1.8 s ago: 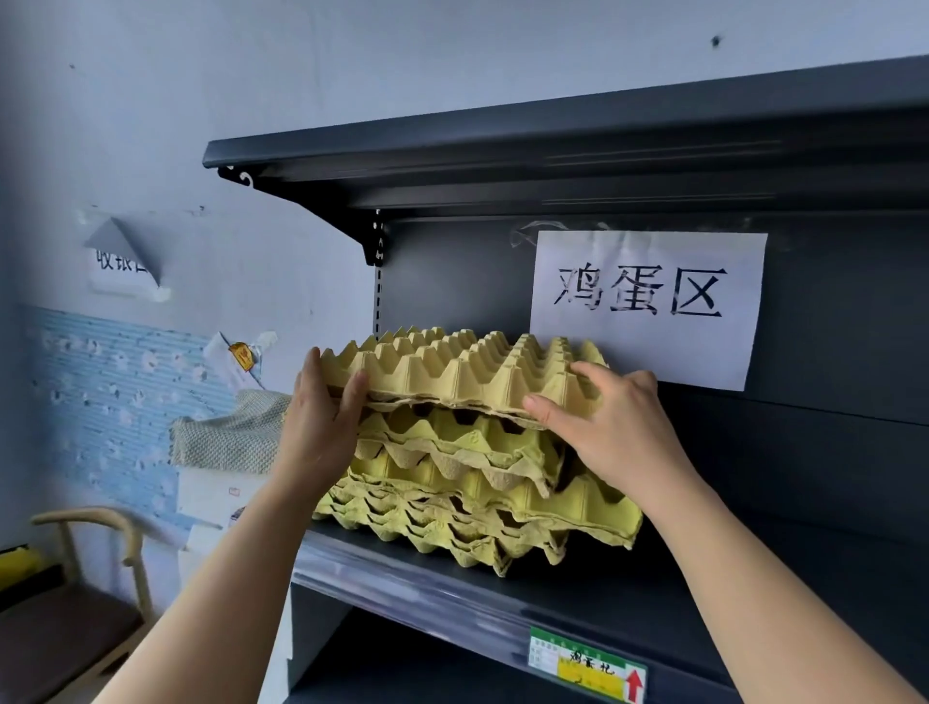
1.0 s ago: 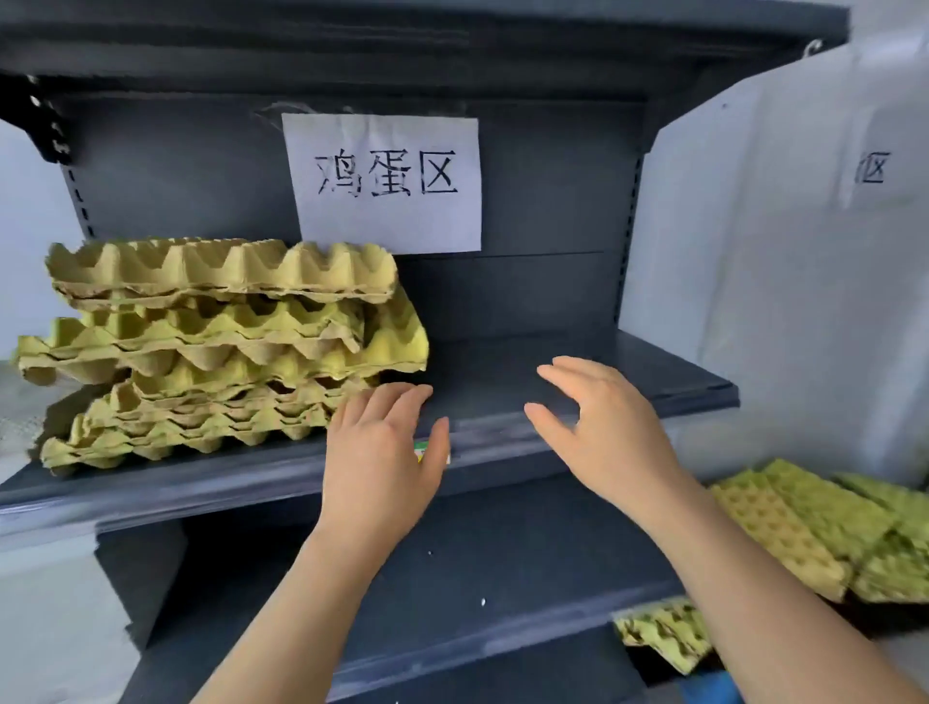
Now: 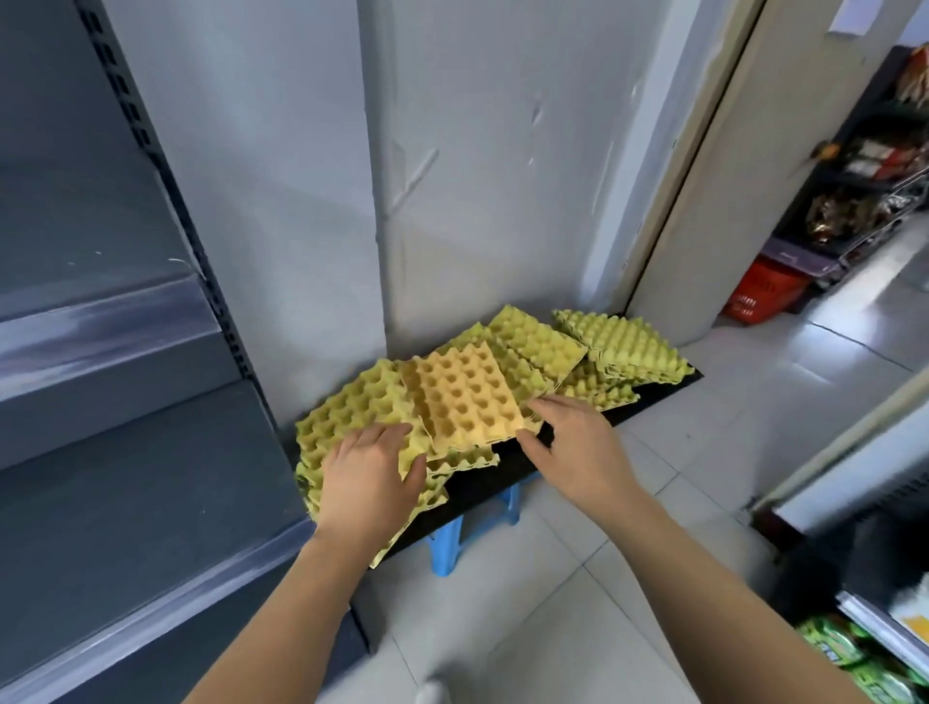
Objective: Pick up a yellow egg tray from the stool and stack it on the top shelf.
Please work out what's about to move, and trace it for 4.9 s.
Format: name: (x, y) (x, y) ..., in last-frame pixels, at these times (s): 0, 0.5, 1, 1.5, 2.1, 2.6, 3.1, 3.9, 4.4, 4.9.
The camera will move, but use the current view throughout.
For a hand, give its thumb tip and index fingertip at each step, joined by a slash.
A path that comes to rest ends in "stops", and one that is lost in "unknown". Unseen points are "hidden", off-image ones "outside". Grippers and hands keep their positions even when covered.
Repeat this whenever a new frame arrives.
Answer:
yellow egg tray: (363, 418) (363, 418) (372, 427) (381, 394) (445, 384) (447, 383) (454, 370) (420, 262) (355, 178) outside
orange-yellow egg tray stack: (464, 396) (464, 396) (464, 396) (464, 396) (464, 396) (464, 396) (488, 417) (472, 341) (432, 320) (14, 280)
left hand: (417, 462)/(404, 437) (391, 426)/(373, 424) (381, 465)/(357, 470) (392, 433)/(379, 437) (447, 429)/(418, 414) (448, 425)/(388, 431) (453, 409)/(408, 416) (438, 340)/(354, 334) (342, 318)/(185, 288) outside
right hand: (517, 432)/(526, 404) (461, 395)/(464, 381) (410, 426)/(415, 411) (428, 392)/(434, 383) (493, 408)/(501, 380) (500, 403)/(506, 381) (519, 384)/(508, 367) (527, 264)/(511, 247) (553, 209)/(549, 234) (157, 101)/(180, 144)

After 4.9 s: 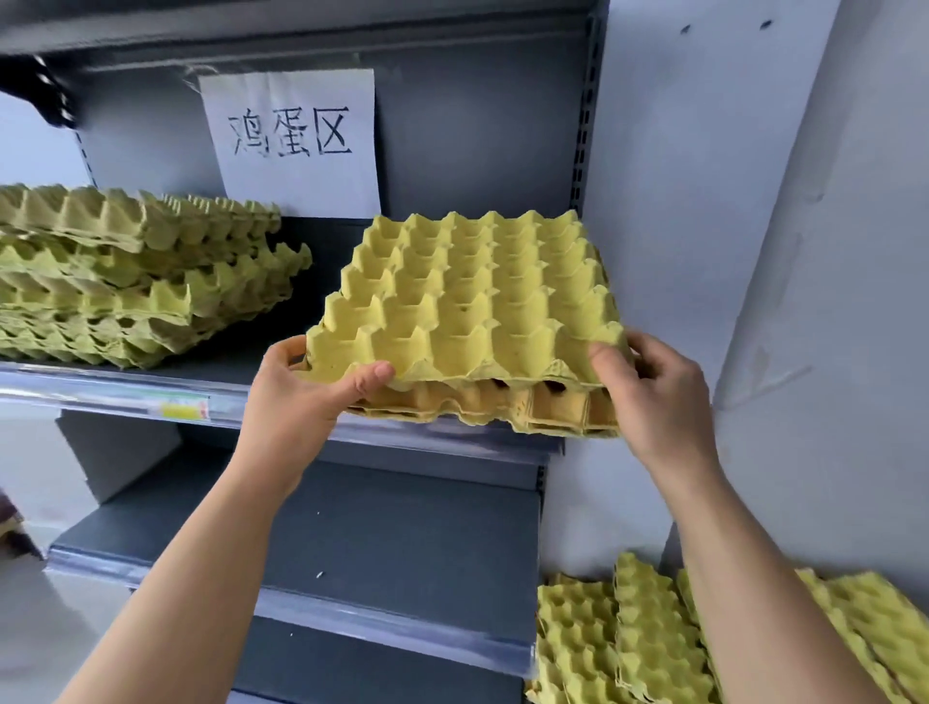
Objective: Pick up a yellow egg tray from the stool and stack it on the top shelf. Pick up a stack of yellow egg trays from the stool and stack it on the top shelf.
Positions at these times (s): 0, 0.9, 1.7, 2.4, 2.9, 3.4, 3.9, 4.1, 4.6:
yellow egg tray: (467, 302) (413, 319) (445, 296) stops
orange-yellow egg tray stack: (486, 402) (406, 378) (439, 346) stops
yellow egg tray stack: (820, 617) (820, 617) (820, 617) (820, 617) (783, 628) (786, 624) (782, 579) (782, 554) (765, 422)
left hand: (398, 365)/(336, 340) (286, 329)/(257, 297) (683, 563)/(668, 548) (766, 640)/(745, 612) (761, 688)/(702, 651) (765, 677)/(707, 648) (775, 602)/(700, 565) (776, 581)/(697, 534) (767, 469)/(675, 397)
right hand: (597, 344)/(595, 361) (413, 306)/(431, 346) (780, 595)/(795, 570) (892, 662)/(906, 643) (867, 691)/(887, 674) (865, 682)/(876, 667) (864, 634)/(876, 623) (877, 613)/(890, 602) (904, 500)/(913, 480)

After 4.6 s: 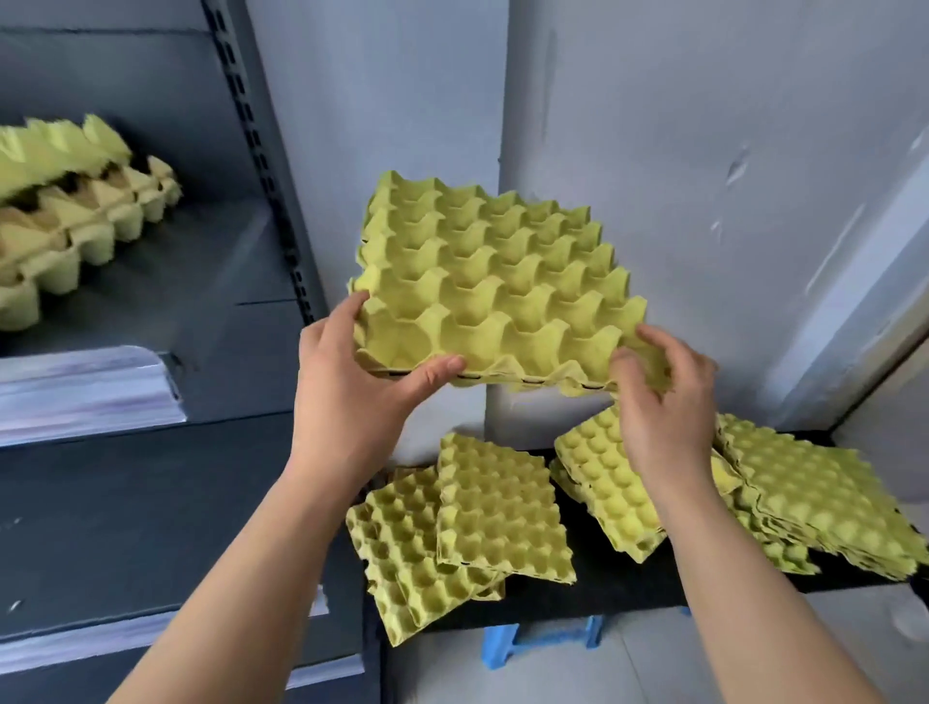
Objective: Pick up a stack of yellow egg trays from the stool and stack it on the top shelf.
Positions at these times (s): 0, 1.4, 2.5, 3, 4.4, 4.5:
yellow egg tray stack: (493, 287) outside (17, 135) stops
yellow egg tray stack: (820, 491) (820, 491) (820, 491) (820, 491) (775, 483) (776, 484)
left hand: (459, 358)/(367, 278) outside (298, 424)/(327, 390) (658, 476)/(649, 451) (788, 496)/(749, 468) (789, 498)/(744, 466)
right hand: (620, 351)/(633, 324) outside (429, 403)/(478, 369) (784, 481)/(795, 468) (874, 520)/(883, 521) (870, 520)/(884, 522)

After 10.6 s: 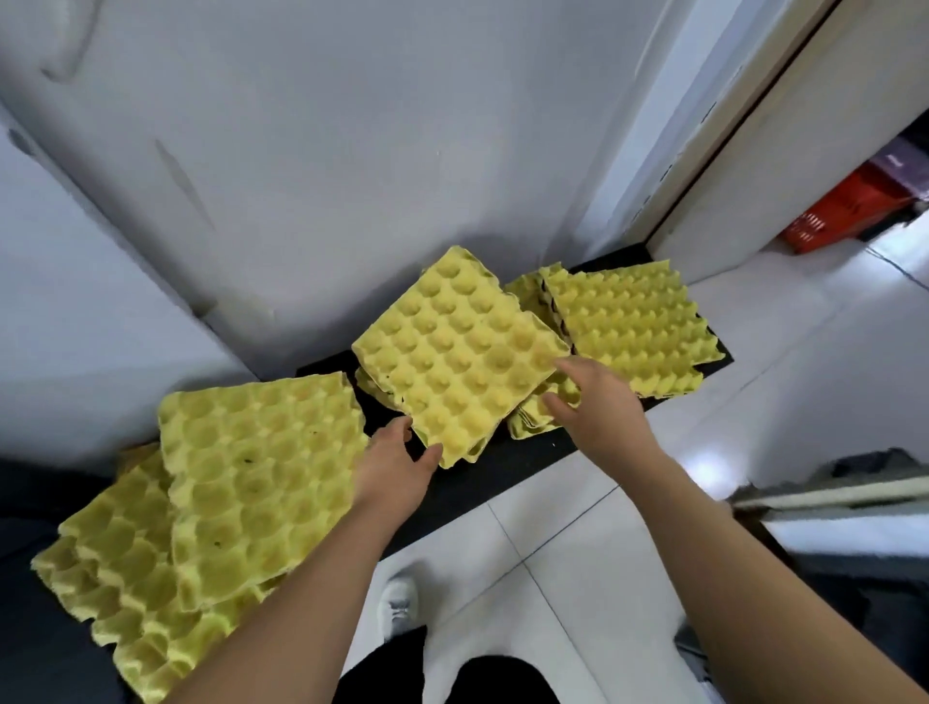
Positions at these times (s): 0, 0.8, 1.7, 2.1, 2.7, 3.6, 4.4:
yellow egg tray stack: (459, 351) (457, 341) (349, 264) hidden hidden hidden hidden
left hand: (438, 442)/(409, 415) (463, 420)/(424, 424) (375, 440)/(165, 414) unknown
right hand: (543, 393)/(551, 356) (522, 362)/(529, 319) (529, 293)/(528, 217) unknown

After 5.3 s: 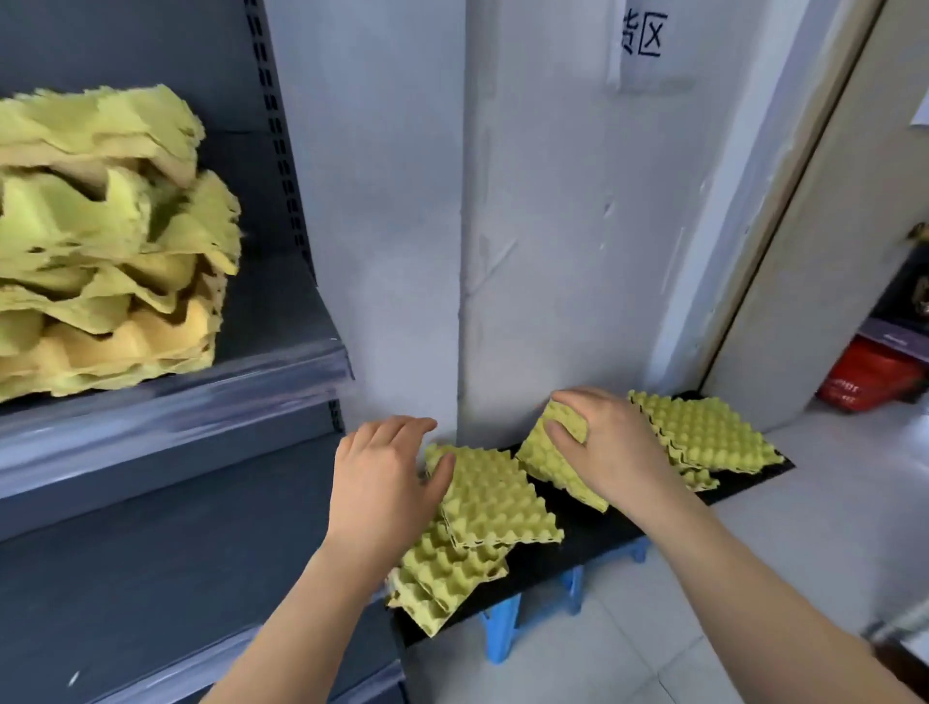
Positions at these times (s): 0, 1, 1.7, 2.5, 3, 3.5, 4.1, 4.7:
yellow egg tray stack: (491, 496) (491, 496) (490, 482) (525, 387) (575, 268) (358, 49) outside outside
left hand: (449, 456)/(429, 436) (487, 512)/(450, 497) (487, 511)/(441, 496) (527, 426)/(476, 423) (610, 352)/(512, 334) (320, 222)/outside unknown
right hand: (548, 425)/(552, 402) (548, 491)/(554, 486) (536, 504)/(545, 514) (588, 404)/(587, 398) (663, 292)/(641, 280) (549, 132)/(546, 125) outside outside

